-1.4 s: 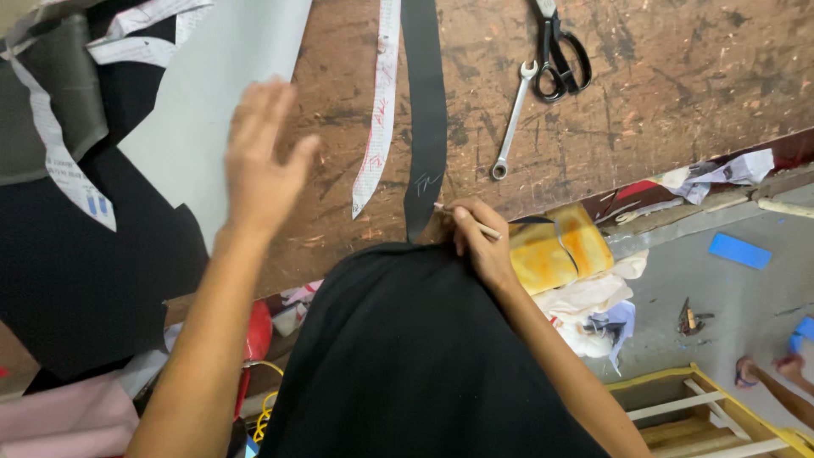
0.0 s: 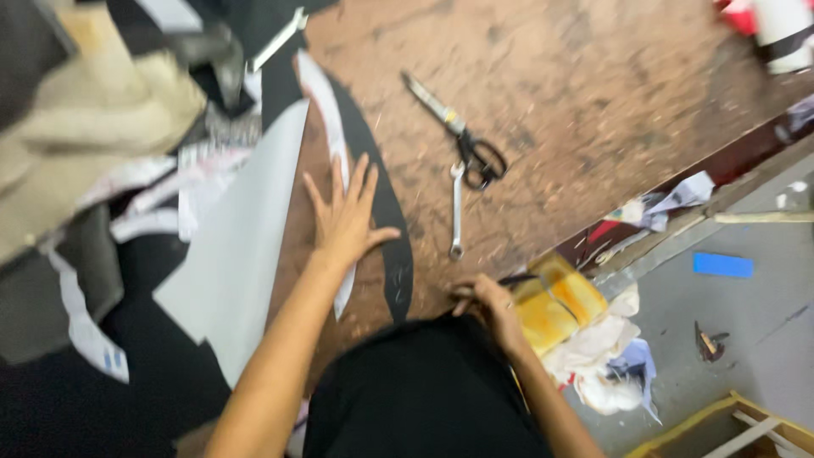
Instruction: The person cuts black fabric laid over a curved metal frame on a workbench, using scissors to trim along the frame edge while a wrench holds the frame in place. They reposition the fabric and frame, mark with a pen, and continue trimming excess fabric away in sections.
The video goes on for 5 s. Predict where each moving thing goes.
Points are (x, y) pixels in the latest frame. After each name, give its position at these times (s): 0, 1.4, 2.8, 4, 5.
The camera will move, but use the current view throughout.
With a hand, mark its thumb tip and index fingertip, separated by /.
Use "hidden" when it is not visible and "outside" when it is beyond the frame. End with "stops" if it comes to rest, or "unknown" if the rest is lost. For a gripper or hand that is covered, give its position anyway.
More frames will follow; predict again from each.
white marking pen: (466, 295) (453, 245) (316, 202) hidden outside
narrow paper template with red writing: (340, 165) (349, 180) (338, 282) hidden outside
left hand: (399, 238)/(377, 174) (350, 190)/(341, 156) (356, 340)/(342, 314) (434, 201)/(439, 184) (515, 23)/outside
right hand: (478, 284)/(459, 284) (434, 247)/(429, 238) (311, 232)/(299, 227) (437, 202)/(439, 200) outside

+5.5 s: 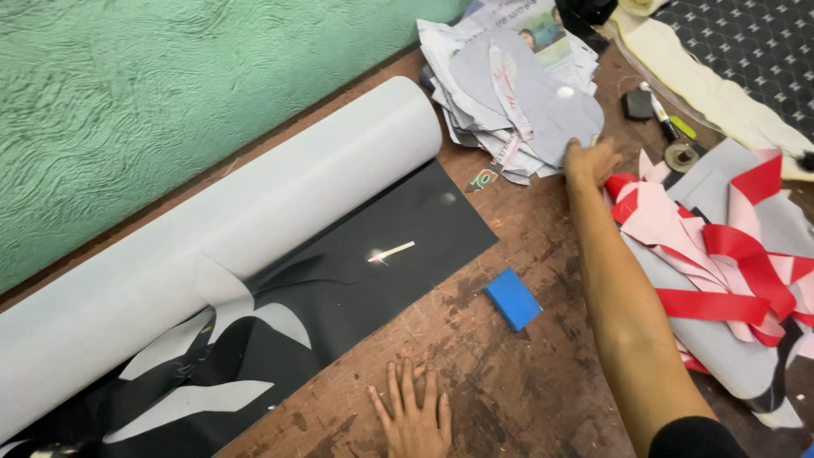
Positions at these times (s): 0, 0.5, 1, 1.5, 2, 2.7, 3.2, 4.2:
white marking pen: (591, 141) (594, 121) (583, 104) (553, 230) (521, 368) outside hidden hidden
large black fabric sheet with gray backing: (254, 369) (254, 369) (254, 369) (254, 369) (254, 369) (254, 369) outside outside
blue fabric piece with gray backing: (534, 99) (526, 92) (524, 89) (525, 33) hidden hidden hidden hidden
left hand: (443, 399)/(426, 369) (445, 390)/(429, 359) (443, 372)/(432, 346) (445, 394)/(429, 364) (454, 390)/(436, 359) outside outside outside
right hand: (567, 128)/(599, 125) (570, 127)/(589, 126) (556, 104)/(582, 88) (514, 59)/(508, 39) (500, 368)/(508, 372) outside outside outside

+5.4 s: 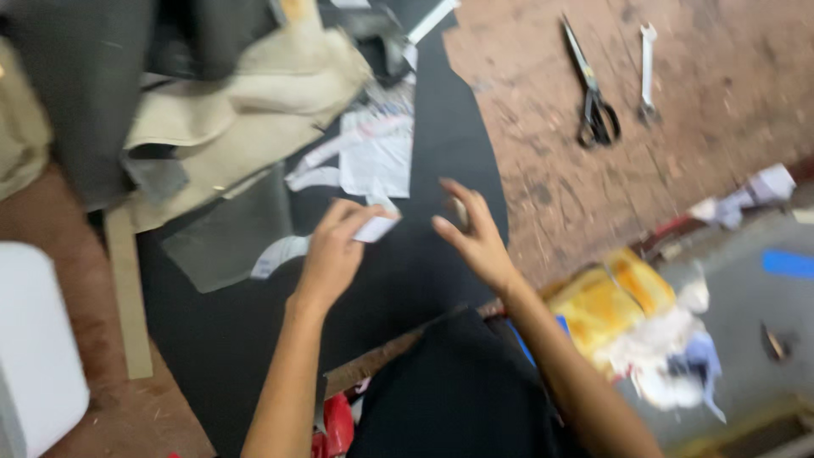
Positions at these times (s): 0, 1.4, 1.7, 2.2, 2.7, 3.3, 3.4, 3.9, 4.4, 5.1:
white marking pen: (459, 210) (501, 260) (544, 264) hidden hidden (520, 259) (524, 259) (524, 260) hidden hidden
curved paper template with blue marks: (337, 237) (465, 176) (473, 181) (473, 180) (471, 175) (472, 181) (472, 181) (467, 184) (470, 176) (473, 171)
bunch of printed paper patterns: (369, 150) (369, 150) (369, 150) (365, 150) (346, 153) (324, 150) (339, 141) stops
beige and gray leather cover: (235, 114) (235, 114) (235, 114) (235, 114) (235, 114) (235, 114) (264, 94) (233, 78) (265, 98) (265, 98)
left hand: (350, 236)/(373, 208) (466, 165)/(464, 119) (468, 187)/(458, 132) (450, 158)/(436, 115) (394, 128)/(392, 100) (387, 135)/(389, 109) (407, 123)/(416, 96) (369, 34)/(373, 9) (479, 208)/(472, 164) (486, 203)/(476, 152)
right hand: (439, 224)/(442, 194) (485, 254)/(501, 242) (525, 260)/(541, 242) (489, 277)/(498, 240) (494, 268)/(507, 237) (505, 261)/(516, 233) (507, 259)/(518, 233) (507, 260)/(515, 233) (489, 281)/(494, 248) (489, 291)/(494, 257)

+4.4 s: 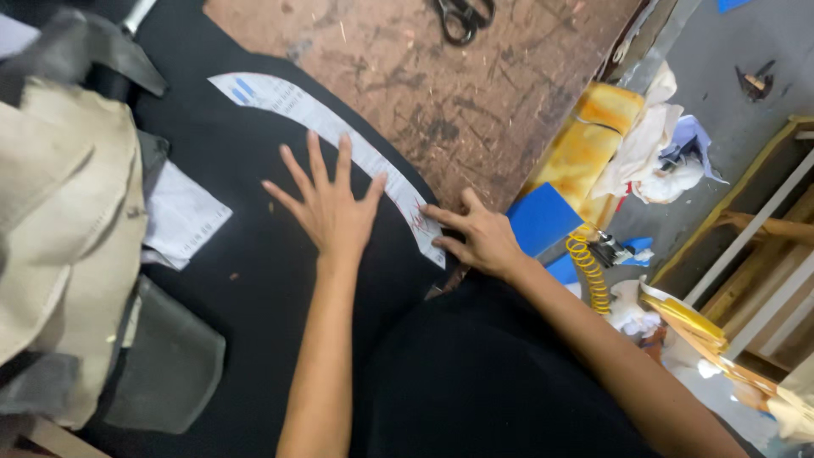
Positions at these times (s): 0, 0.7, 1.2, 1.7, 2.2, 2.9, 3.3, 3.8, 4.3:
white marking pen: hidden hidden hidden hidden hidden outside (254, 12) (302, 82) (410, 168)
silver combination wrench: (141, 11) (141, 11) (141, 11) (141, 11) (141, 11) outside (229, 25) (275, 91) (287, 95)
left hand: (384, 180)/(346, 138) (387, 171)/(341, 123) (367, 152)/(311, 103) (378, 170)/(306, 101) (377, 171)/(307, 100) (381, 171)/(308, 99) (384, 173)/(313, 103) (383, 172)/(294, 113) (408, 211)/(378, 164)
right hand: (439, 245)/(425, 210) (443, 255)/(429, 219) (445, 254)/(430, 219) (460, 261)/(439, 238) (480, 250)/(465, 222) outside (240, 35)/(245, 28) (294, 97)/(293, 83) (408, 185)/(391, 157)

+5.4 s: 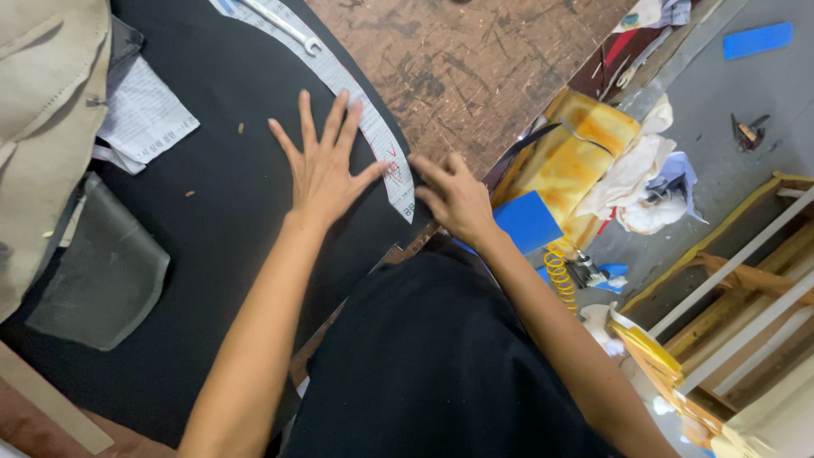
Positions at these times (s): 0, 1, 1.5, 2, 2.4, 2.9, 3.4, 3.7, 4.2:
left hand: (392, 169)/(358, 105) (383, 147)/(348, 83) (407, 202)/(386, 131) (401, 184)/(374, 121) (358, 118)/(326, 71) outside (274, 14)/outside (270, 19)/(266, 4) (274, 16)/(265, 8)
right hand: (421, 195)/(416, 160) (410, 200)/(405, 167) (416, 193)/(408, 159) (412, 204)/(400, 177) stops

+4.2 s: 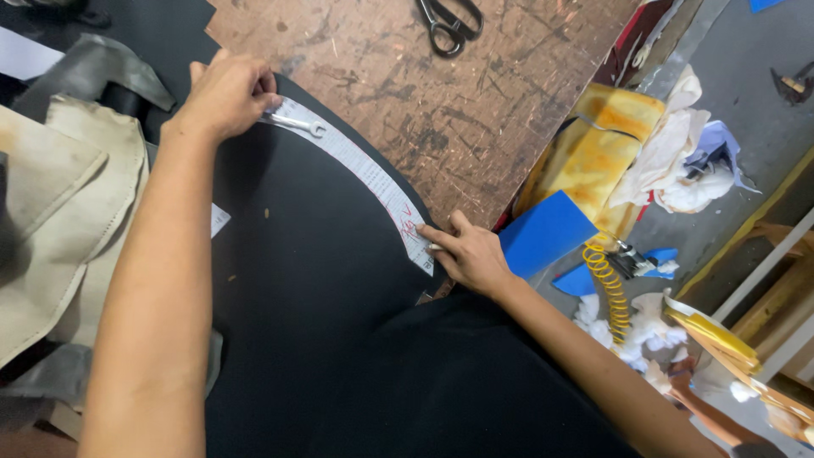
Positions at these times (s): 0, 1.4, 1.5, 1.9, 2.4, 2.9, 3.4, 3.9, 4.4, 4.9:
white marking pen: (435, 247) (439, 248) (439, 248) (438, 248) (443, 253) (453, 269) hidden hidden hidden outside
curved paper template with blue marks: (364, 168) (353, 159) (354, 159) (353, 156) (352, 154) (352, 156) (347, 152) (342, 144) (355, 155) (350, 153)
left hand: (280, 103)/(272, 98) (252, 128)/(224, 106) (263, 135)/(230, 110) (263, 128)/(221, 100) (319, 162)/(280, 124) (415, 253)/(399, 209) (415, 252)/(398, 207) (330, 261)/(322, 244) (414, 241)/(382, 193) (419, 252)/(384, 200)
right hand: (435, 254)/(419, 228) (432, 257)/(421, 228) (432, 255)/(421, 227) (432, 255)/(421, 226) (437, 263)/(425, 233) (452, 273)/(439, 249) (425, 248)/(414, 217) (426, 245)/(414, 220) (426, 249)/(415, 218) outside

